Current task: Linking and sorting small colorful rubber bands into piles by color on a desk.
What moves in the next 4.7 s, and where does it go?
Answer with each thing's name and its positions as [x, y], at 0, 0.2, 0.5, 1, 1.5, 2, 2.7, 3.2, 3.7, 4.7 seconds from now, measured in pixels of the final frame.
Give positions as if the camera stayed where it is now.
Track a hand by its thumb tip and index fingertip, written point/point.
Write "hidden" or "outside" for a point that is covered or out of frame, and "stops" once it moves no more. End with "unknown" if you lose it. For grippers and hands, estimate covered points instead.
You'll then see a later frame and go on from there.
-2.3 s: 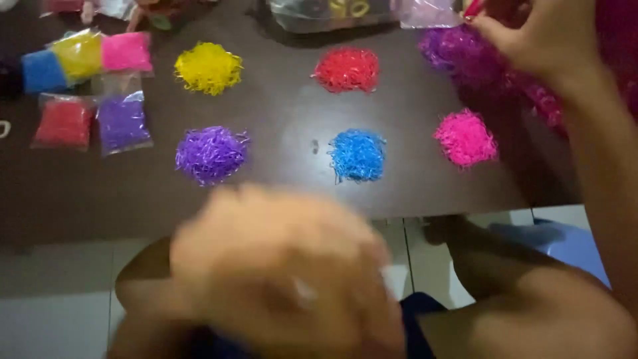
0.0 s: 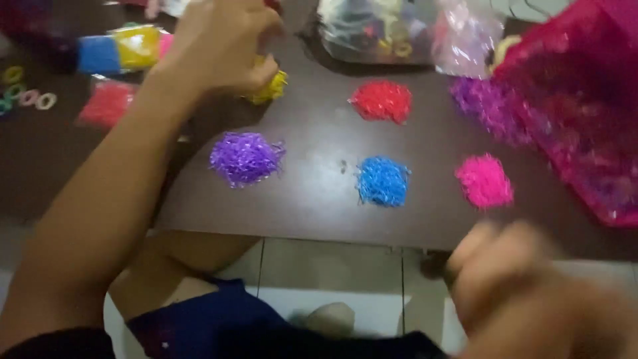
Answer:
left hand: [270, 53]/[268, 26] [308, 35]/[298, 20] [391, 25]/[384, 24] [399, 61]/[408, 46] [375, 80]/[376, 66] [374, 81]/[374, 67] [376, 86]/[377, 69] [377, 85]/[376, 70] stops
right hand: [464, 308]/[485, 265] [529, 135]/[531, 119] [541, 100]/[543, 79] [542, 120]/[540, 99] [558, 92]/[557, 77] [539, 86]/[539, 77] [539, 76]/[538, 66] [544, 73]/[544, 67] [546, 74]/[549, 66] [481, 103]/[480, 96]

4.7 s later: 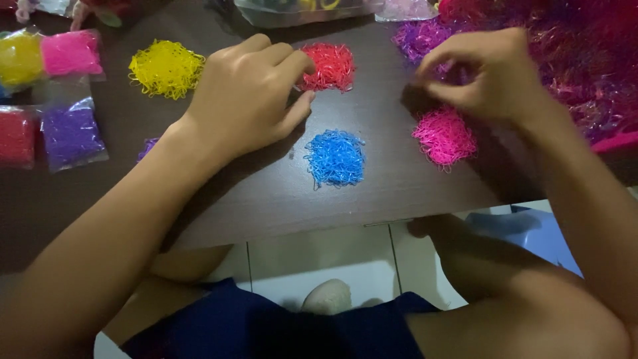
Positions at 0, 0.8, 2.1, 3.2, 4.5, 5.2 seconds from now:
right hand: [422, 78]/[420, 71] [392, 109]/[375, 98] [468, 81]/[469, 64] [468, 99]/[440, 85] [462, 111]/[452, 98] [449, 42]/[446, 29]

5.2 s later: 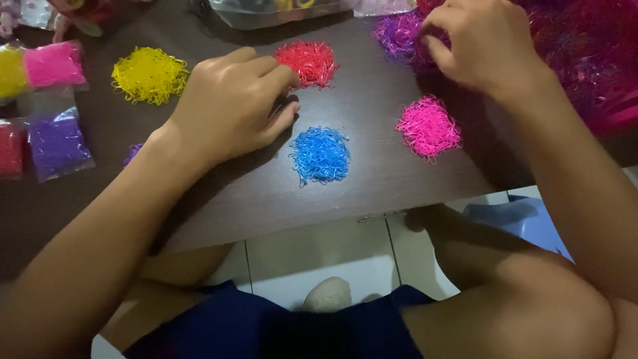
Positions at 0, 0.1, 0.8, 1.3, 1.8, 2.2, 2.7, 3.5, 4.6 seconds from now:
small blue rubber band: hidden hidden [422, 37] [409, 46] [352, 114] [347, 117] hidden hidden hidden
right hand: [432, 36]/[429, 23] [430, 39]/[427, 22] [429, 35]/[428, 25] [414, 45]/[414, 37] [364, 115]/[362, 109] [365, 118]/[358, 109] [450, 28]/[452, 20] [431, 33]/[432, 21] [431, 29]/[434, 25]

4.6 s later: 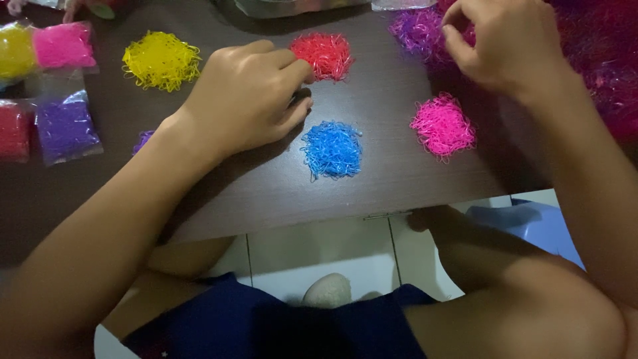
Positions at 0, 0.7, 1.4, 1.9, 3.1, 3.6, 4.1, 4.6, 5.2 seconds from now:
small purple rubber band: hidden hidden hidden hidden [400, 54] [394, 56] [368, 93] [289, 70] [180, 178]
left hand: [303, 88]/[296, 77] [318, 92]/[306, 73] [362, 173]/[372, 139] [367, 178]/[367, 135] [364, 172]/[364, 130] [367, 149]/[363, 110] [360, 93]/[357, 89] [277, 73]/[267, 80] [173, 175]/[170, 173]
right hand: [449, 25]/[453, 21] [372, 108]/[366, 103] [473, 55]/[468, 37] [413, 47]/[410, 39] [409, 48]/[416, 39] [401, 60]/[400, 53] [363, 100]/[360, 102] [404, 107]/[394, 85] [465, 179]/[437, 146]

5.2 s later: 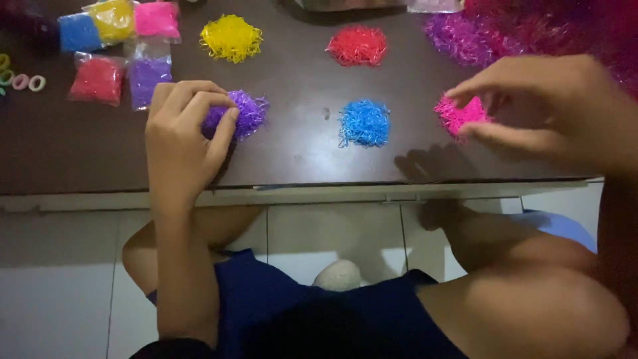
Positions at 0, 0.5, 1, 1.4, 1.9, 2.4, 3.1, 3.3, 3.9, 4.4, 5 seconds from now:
small yellow rubber band: hidden hidden hidden hidden hidden [525, 42] [428, 50] [427, 47] [421, 53] [425, 43] hidden
left hand: [231, 105]/[229, 102] [230, 97]/[222, 90] [234, 99]/[221, 80] [238, 90]/[222, 68] [311, 31]/[302, 0] [405, 63]/[406, 41] [427, 44]/[429, 38] [425, 44]/[415, 49] [414, 53]/[412, 54] [415, 48]/[416, 52] outside
right hand: [479, 135]/[455, 103] [533, 27]/[530, 15] [547, 64]/[533, 40] [535, 46]/[536, 32] [538, 46]/[539, 39] [541, 34]/[544, 32] [424, 59]/[429, 51] [430, 52]/[433, 49] [424, 62]/[425, 59] [429, 58]/[427, 52] [456, 29]/[458, 6]

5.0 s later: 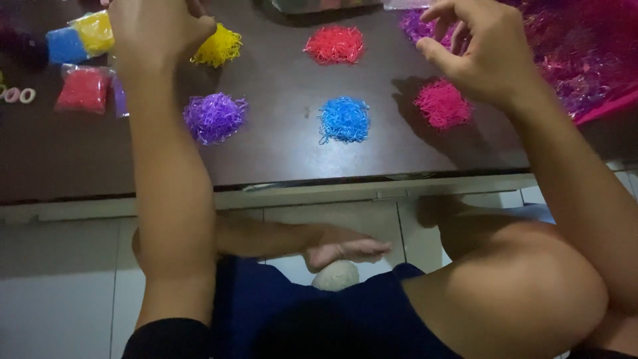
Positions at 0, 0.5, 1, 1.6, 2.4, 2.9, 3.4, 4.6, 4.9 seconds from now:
small red rubber band: hidden hidden hidden hidden hidden [441, 60] [425, 61] [364, 24] hidden
left hand: [206, 16]/[193, 14] [207, 21]/[191, 19] outside outside unknown
right hand: [425, 41]/[425, 19] [463, 23]/[466, 14] [484, 49]/[472, 39] [468, 60]/[463, 51] [456, 47]/[463, 41] [449, 60]/[458, 51] [429, 63]/[432, 53] [380, 29]/[367, 13] [439, 22]/[441, 11]

